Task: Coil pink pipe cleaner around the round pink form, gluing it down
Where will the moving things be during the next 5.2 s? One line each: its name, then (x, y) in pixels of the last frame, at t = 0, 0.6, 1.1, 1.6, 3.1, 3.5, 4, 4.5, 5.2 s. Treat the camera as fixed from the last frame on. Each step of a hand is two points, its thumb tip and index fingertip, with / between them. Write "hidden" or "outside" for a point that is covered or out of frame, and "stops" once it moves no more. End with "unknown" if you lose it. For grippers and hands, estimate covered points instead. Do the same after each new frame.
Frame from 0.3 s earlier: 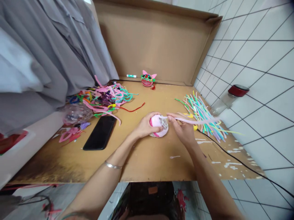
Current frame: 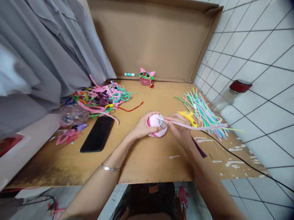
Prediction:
long pink pipe cleaner: (195, 128) (193, 139) (191, 140) (189, 140) (185, 145) stops
left hand: (160, 129)/(159, 116) (160, 129)/(159, 116) (161, 129)/(159, 116) (160, 129)/(159, 116) (156, 121)/(158, 116) (155, 115)/(158, 116) (157, 117)/(158, 116) (155, 116)/(158, 115) (155, 119)/(159, 115)
right hand: (167, 121)/(162, 121) (166, 123)/(162, 123) (164, 125)/(161, 125) (163, 125)/(159, 127) stops

